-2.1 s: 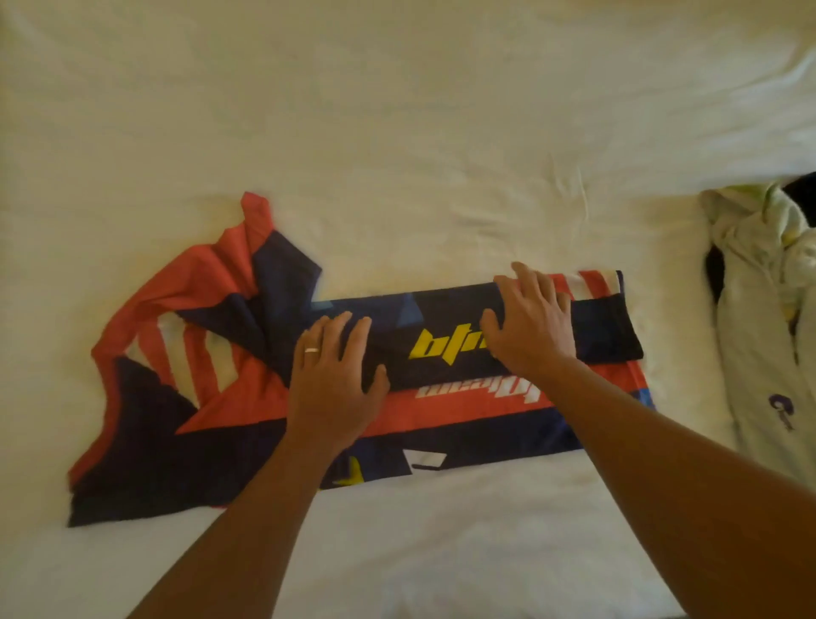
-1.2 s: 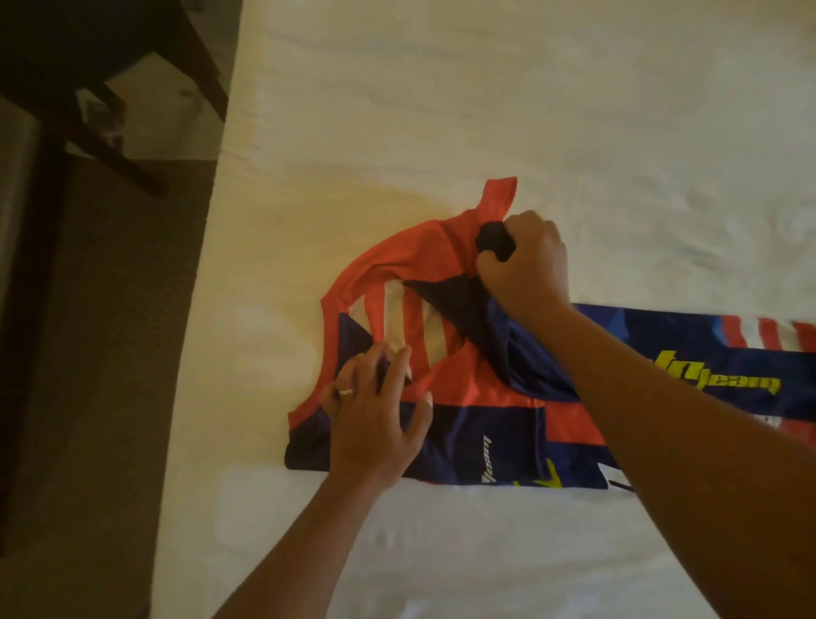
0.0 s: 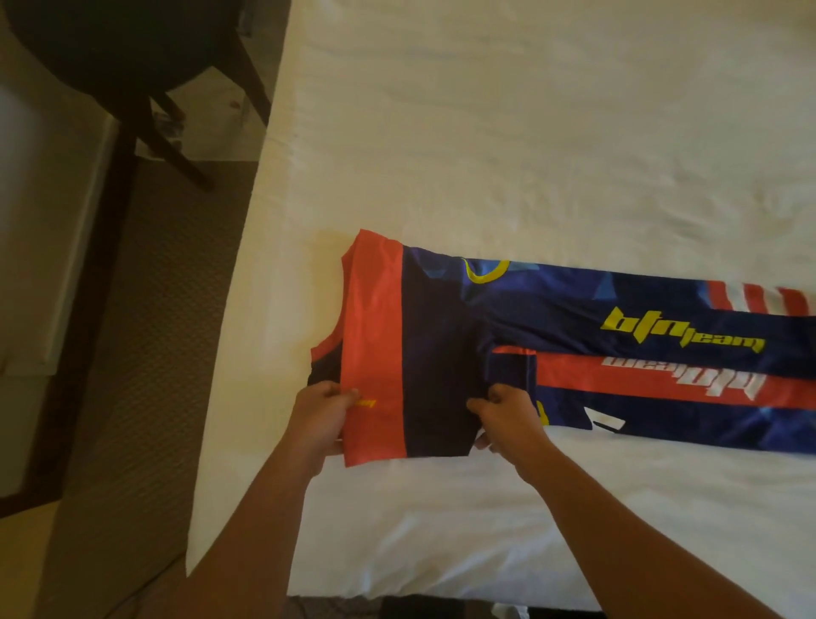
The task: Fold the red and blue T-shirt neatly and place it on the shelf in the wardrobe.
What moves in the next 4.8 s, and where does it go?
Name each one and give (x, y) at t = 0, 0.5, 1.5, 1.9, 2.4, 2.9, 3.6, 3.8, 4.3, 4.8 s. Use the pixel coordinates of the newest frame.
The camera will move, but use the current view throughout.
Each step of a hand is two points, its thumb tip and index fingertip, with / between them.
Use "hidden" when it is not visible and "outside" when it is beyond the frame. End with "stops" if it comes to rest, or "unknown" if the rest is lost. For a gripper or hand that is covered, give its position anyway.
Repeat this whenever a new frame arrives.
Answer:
red and blue T-shirt: (561, 355) (558, 348) (550, 340) (546, 345) (553, 348) (563, 343) (566, 338) (569, 338) (584, 347) (578, 348)
left hand: (359, 387)/(360, 390) (347, 333)/(337, 354) (387, 295)/(374, 254) (360, 304)/(346, 275) (351, 294)/(347, 279) (395, 258)/(392, 258) (393, 237)/(382, 221) (440, 298)/(426, 266) (495, 331)/(476, 297) (721, 429)/(717, 403)
right hand: (471, 403)/(478, 411) (484, 327)/(490, 349) (421, 336)/(433, 300) (357, 413)/(374, 404) (364, 381)/(390, 402) (514, 275)/(515, 291) (531, 265)/(541, 255) (481, 315)/(491, 282) (550, 320)/(554, 286) (778, 320)/(773, 307)

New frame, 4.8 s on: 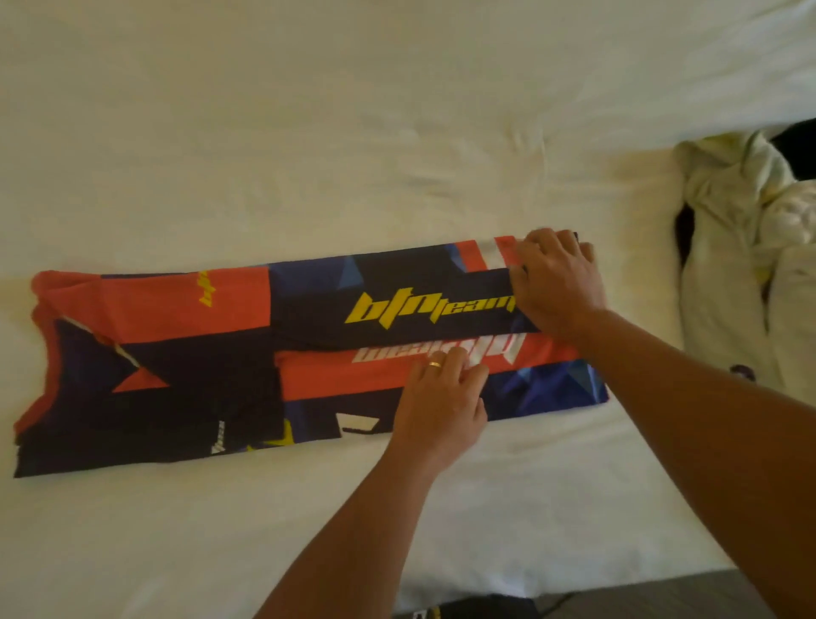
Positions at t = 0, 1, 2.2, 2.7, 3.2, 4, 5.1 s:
red and blue T-shirt: (319, 351) (315, 351) (110, 393) (95, 387) (177, 360) (165, 365) outside
left hand: (476, 405)/(476, 375) (549, 380)/(539, 382) (55, 462)/(38, 458) outside (133, 334)/(100, 285) (121, 395)/(103, 352) outside
right hand: (524, 272)/(525, 257) (508, 224)/(511, 222) (52, 289)/(65, 285) (30, 272)/(47, 282) (213, 319)/(244, 274) (208, 367)/(236, 326) (143, 198)/(170, 205)

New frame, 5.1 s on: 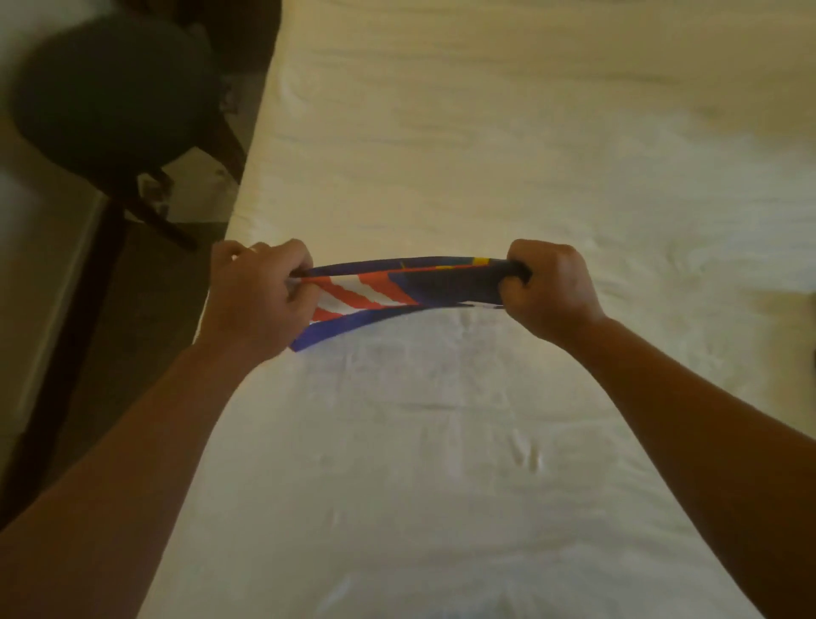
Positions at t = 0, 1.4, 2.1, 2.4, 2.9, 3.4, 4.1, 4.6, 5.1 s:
red and blue T-shirt: (408, 283) (424, 410) (401, 427) (324, 575) outside hidden hidden hidden hidden
left hand: (315, 272)/(307, 274) (362, 386)/(358, 386) (300, 435)/(286, 426) outside unknown
right hand: (517, 275)/(521, 281) (496, 384)/(500, 384) (481, 371)/(463, 355) (431, 422)/(408, 393) outside unknown

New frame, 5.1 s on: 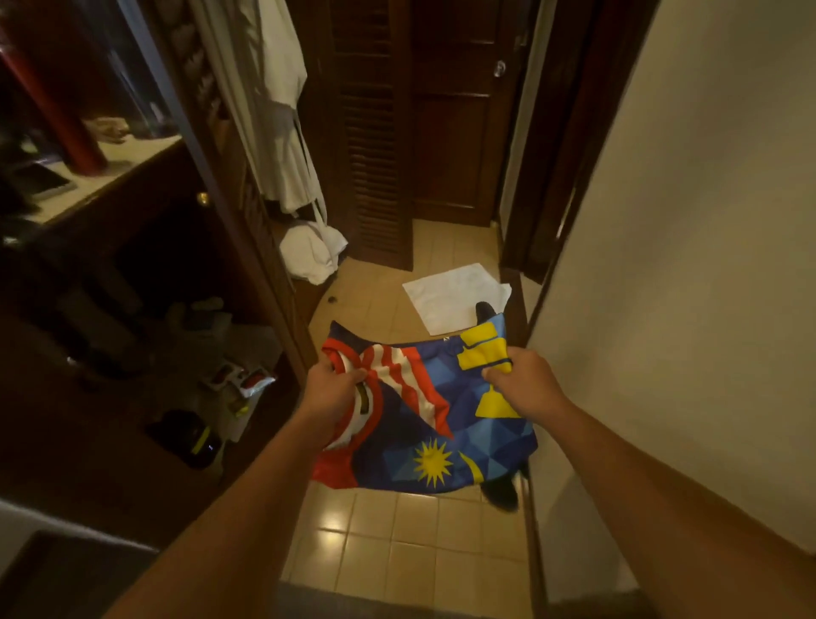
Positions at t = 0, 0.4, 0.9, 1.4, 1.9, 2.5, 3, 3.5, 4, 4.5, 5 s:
red and blue T-shirt: (425, 411) (404, 321) (401, 247) (372, 206) (339, 173) (296, 146) (259, 172) (248, 222) (245, 245) (220, 249) (219, 252)
left hand: (363, 372)/(355, 367) (354, 281)/(350, 280) (357, 220)/(356, 217) (334, 179)/(325, 185) (299, 154)/(292, 161) (253, 138)/(251, 146) (221, 164)/(213, 179) (221, 219)/(212, 222) (215, 246)/(211, 243) (189, 257)/(180, 265) (222, 261)/(205, 266)
right hand: (490, 371)/(480, 364) (456, 292)/(452, 288) (439, 223)/(435, 222) (404, 188)/(402, 188) (363, 152)/(363, 156) (310, 124)/(306, 123) (268, 149)/(263, 150) (251, 200)/(251, 202) (249, 225)/(248, 222) (225, 220)/(223, 220) (238, 234)/(240, 231)

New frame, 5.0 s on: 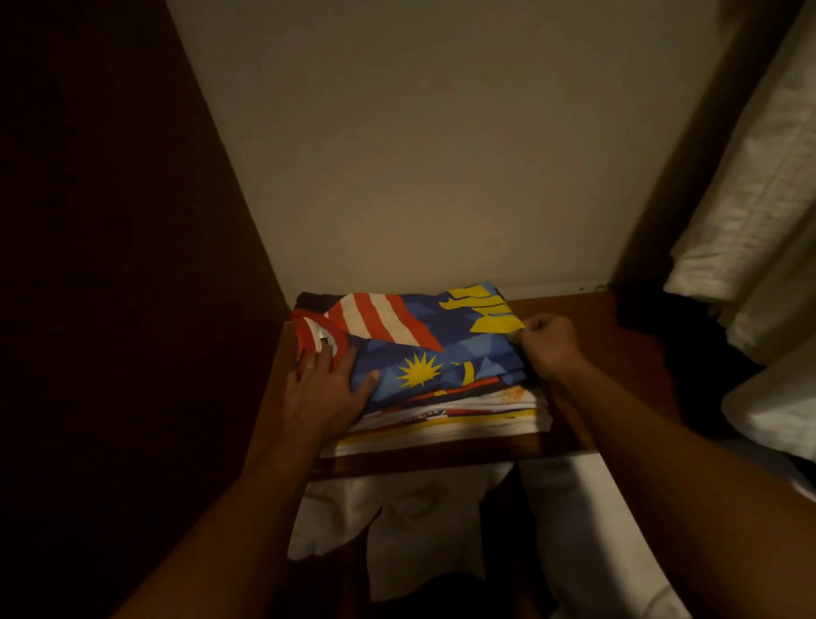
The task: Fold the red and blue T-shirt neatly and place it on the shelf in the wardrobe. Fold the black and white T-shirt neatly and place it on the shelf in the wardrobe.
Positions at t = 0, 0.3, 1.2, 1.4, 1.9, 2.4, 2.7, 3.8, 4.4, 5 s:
left hand: (373, 372)/(352, 344) (377, 361)/(353, 341) (391, 366)/(374, 353) (398, 368)/(387, 359) (345, 306)/(341, 287) unknown
right hand: (513, 343)/(523, 341) (498, 338)/(511, 321) (467, 362)/(471, 332) (478, 366)/(480, 334) (550, 267)/(557, 263) unknown

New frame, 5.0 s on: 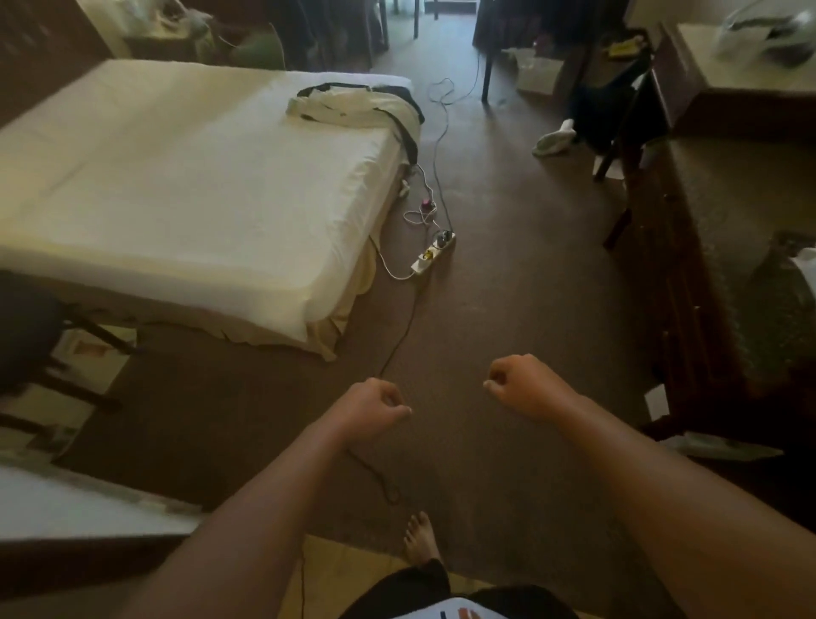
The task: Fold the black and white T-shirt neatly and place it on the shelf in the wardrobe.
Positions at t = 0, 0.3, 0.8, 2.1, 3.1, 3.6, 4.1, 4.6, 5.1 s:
black and white T-shirt: (363, 105) (363, 105) (363, 105) (363, 105) (356, 102) (347, 84) (304, 20) outside outside
left hand: (411, 409)/(404, 408) (387, 284)/(382, 290) (394, 199)/(388, 204) (302, 68)/(301, 73) (300, 86)/(300, 92) (299, 79)/(298, 84) (263, 28)/(260, 34) (204, 5)/outside outside
right hand: (486, 384)/(489, 392) (463, 270)/(469, 278) (457, 182)/(461, 189) (329, 79)/(333, 85) (329, 97)/(331, 91) (325, 64)/(327, 69) outside outside outside

